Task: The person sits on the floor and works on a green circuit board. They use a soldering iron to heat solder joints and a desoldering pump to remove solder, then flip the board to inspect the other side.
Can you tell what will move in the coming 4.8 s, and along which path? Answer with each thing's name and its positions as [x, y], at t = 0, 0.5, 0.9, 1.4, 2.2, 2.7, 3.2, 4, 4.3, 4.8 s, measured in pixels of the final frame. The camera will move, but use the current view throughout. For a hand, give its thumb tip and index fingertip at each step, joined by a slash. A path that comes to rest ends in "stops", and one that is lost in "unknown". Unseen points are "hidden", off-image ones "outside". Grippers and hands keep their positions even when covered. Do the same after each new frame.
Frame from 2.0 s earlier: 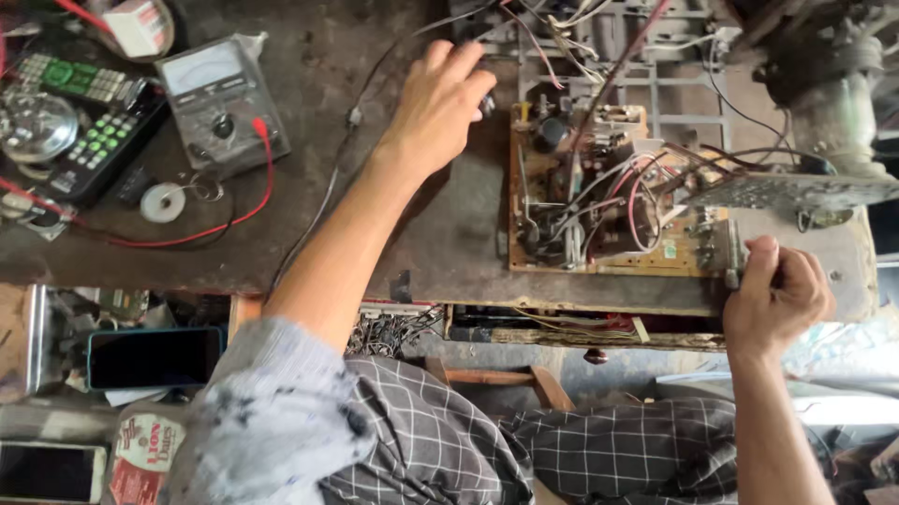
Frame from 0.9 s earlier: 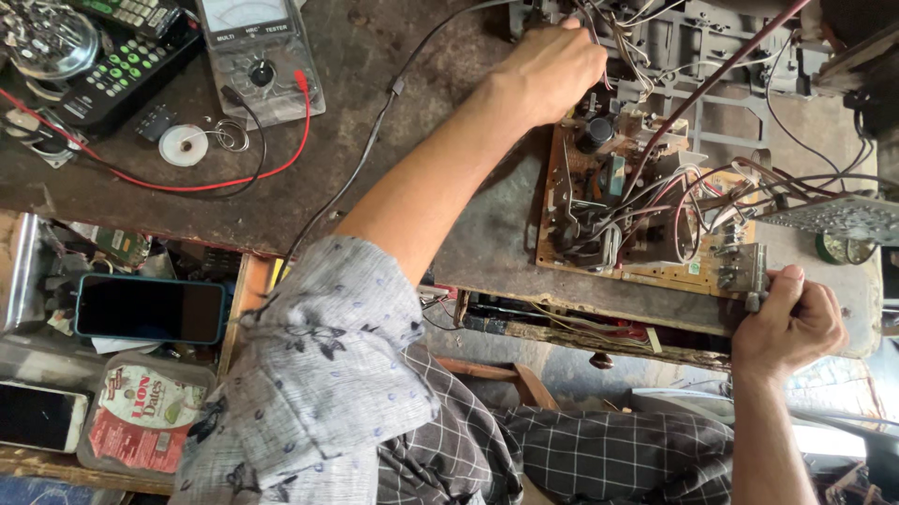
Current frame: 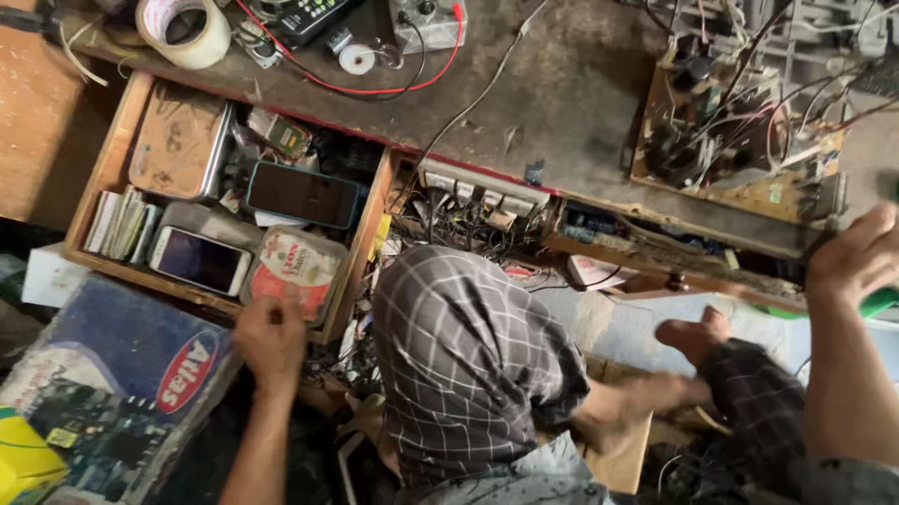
black power cord with plug: [492, 81] [492, 81] [492, 81] [492, 81] [492, 81] [492, 81] [492, 81] [492, 81] [492, 81] [527, 122]
wooden stool: [618, 428] [618, 428] [618, 428] [618, 428] [618, 428] [592, 374] [596, 407] [604, 429] stops
left hand: [295, 288]/[288, 306] [274, 278]/[276, 307] [275, 269]/[271, 297] [271, 272]/[264, 269] [504, 327]/[490, 328] [535, 360]/[532, 348] [551, 407]/[548, 393] [525, 353]/[520, 349] [415, 219]/[384, 187] [415, 397]/[403, 388]
right hand: [893, 204]/[858, 221] [894, 193]/[882, 187] [852, 277]/[813, 284] [590, 231]/[594, 227] [770, 466]/[751, 467] outside outside outside outside [616, 453]/[616, 423]

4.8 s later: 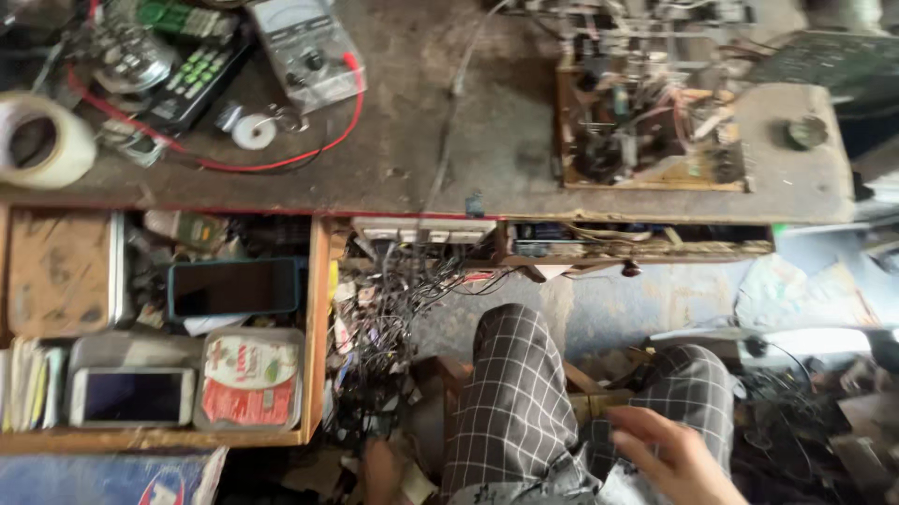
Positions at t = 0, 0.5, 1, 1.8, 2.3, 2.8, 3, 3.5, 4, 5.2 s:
black power cord with plug: [447, 140] [341, 504] [339, 449] [254, 415] [197, 391] [210, 387] [215, 390] stops
left hand: [413, 441]/[398, 436] [373, 475]/outside [123, 436]/[176, 480] [473, 331]/[474, 335] [439, 259]/[434, 268] [447, 250]/[438, 257] [451, 240]/[438, 247] [444, 245]/[433, 249] [446, 245]/[434, 248] [446, 248]/[437, 256]
right hand: [621, 440]/[612, 409] [443, 475]/[426, 442] [635, 352]/[628, 338] [532, 377]/[558, 317] [732, 415]/[723, 415] [706, 415]/[699, 413] [703, 415]/[697, 414] [698, 414]/[691, 406] [702, 413]/[693, 406] [568, 415]/[553, 371]

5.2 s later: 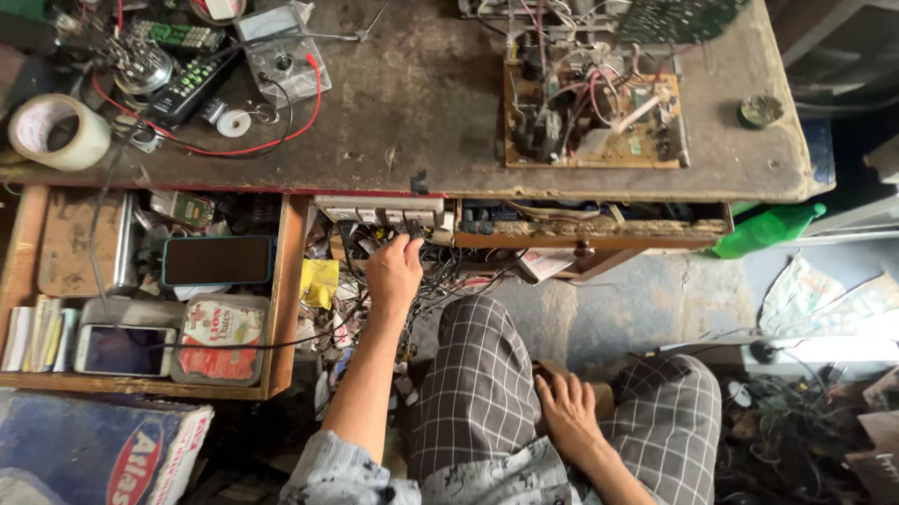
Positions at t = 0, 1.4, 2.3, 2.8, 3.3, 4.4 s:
black power cord with plug: [197, 346] [360, 329] [196, 345] [207, 345] [217, 338] [194, 346]
left hand: [419, 237]/[411, 244] [439, 258]/[427, 251] [415, 251]/[407, 265] [409, 270]/[404, 282] [419, 268]/[412, 278] [413, 241]/[407, 254]
right hand: [548, 411]/[534, 366] [547, 409]/[537, 375] [635, 391]/[652, 420] [659, 370]/[652, 409] [669, 362]/[659, 407] [666, 339]/[644, 381]

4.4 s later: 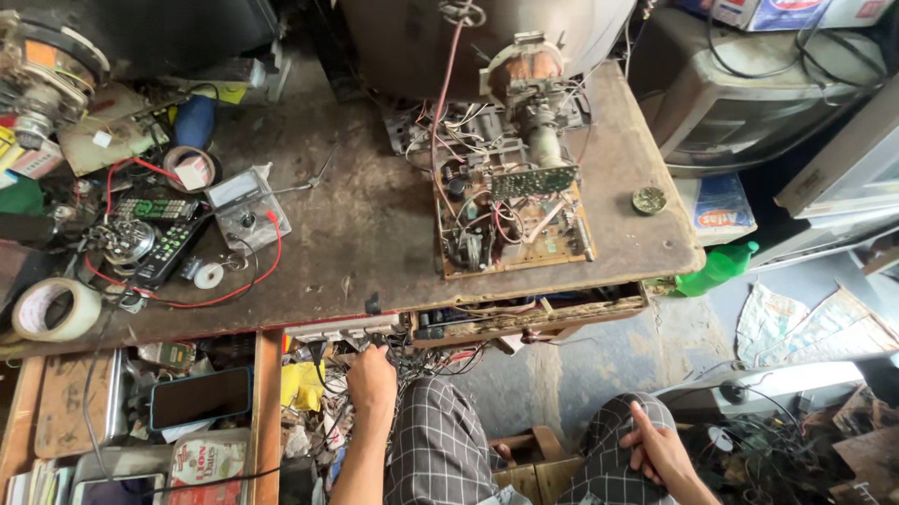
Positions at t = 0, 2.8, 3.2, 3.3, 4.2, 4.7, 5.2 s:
black power cord with plug: [183, 485] [70, 482] [68, 474] [80, 477] [181, 499] [182, 504] [231, 300]
left hand: [384, 342]/[381, 355] [387, 333]/[380, 346] [389, 332]/[383, 353] [387, 332]/[379, 350] [388, 336]/[384, 358] [392, 379]/[387, 400] [389, 224]/[387, 226]

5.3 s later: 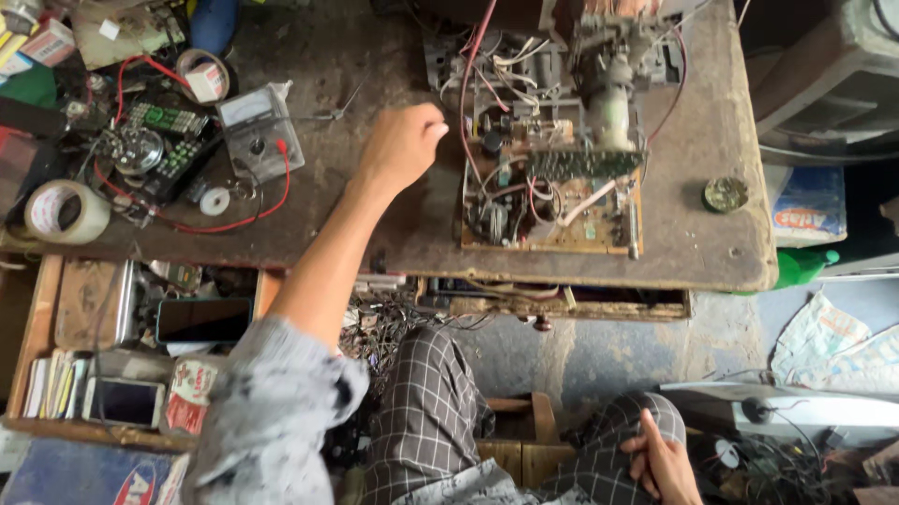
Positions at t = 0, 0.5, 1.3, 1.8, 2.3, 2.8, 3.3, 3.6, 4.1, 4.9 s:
circuit board with green underside: [551, 196] [551, 196] [551, 196] [553, 202] [552, 200] [553, 199] [555, 198] [553, 206] [549, 287] [518, 338]
left hand: [440, 128]/[437, 127] [502, 144]/[456, 141] [441, 183]/[420, 140] [455, 216]/[443, 162] [440, 178]/[470, 174] [436, 175]/[471, 172] [450, 181]/[463, 180] [458, 195]/[474, 185] [449, 284]/[454, 268] [504, 407]/[480, 400]
right hand: [646, 408]/[626, 448] [684, 421]/[659, 453] [671, 396]/[656, 406] [671, 205]/[659, 203] [666, 215]/[655, 204] [669, 214]/[656, 203] [673, 210]/[663, 199] [686, 213]/[664, 203] [716, 323]/[669, 274] [567, 304]/[575, 286]

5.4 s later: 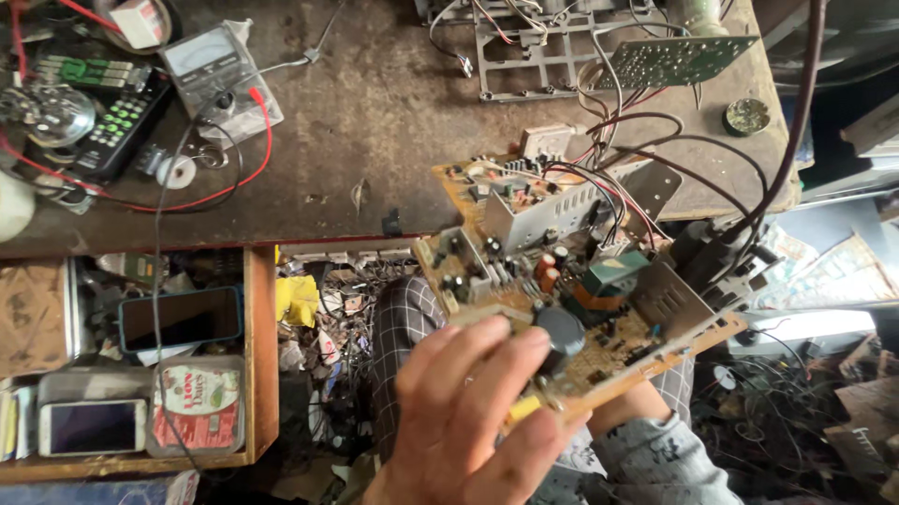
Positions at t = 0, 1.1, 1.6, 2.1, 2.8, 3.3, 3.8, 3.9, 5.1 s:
circuit board with green underside: [583, 281] [610, 281] [539, 205] [556, 186] [551, 191] [556, 187] [536, 186] [538, 186] [559, 182]
yellow-handled soldering iron: hidden hidden hidden hidden hidden [681, 336] [812, 167] [800, 152] [623, 305]
left hand: [581, 428]/[525, 410] [583, 413]/[572, 320] [469, 226]/[459, 191] [460, 193]/[465, 173] [451, 186]/[458, 169] [453, 190]/[462, 170] [447, 188]/[459, 167] [449, 189]/[462, 167] [468, 200]/[471, 177]
right hand: [558, 277]/[551, 254] [605, 239]/[574, 216] [654, 158]/[618, 172] [644, 264]/[648, 266] [514, 250]/[506, 248] [695, 335]/[664, 339] [832, 194]/[847, 170] [815, 184]/[825, 165] [646, 343]/[657, 311]

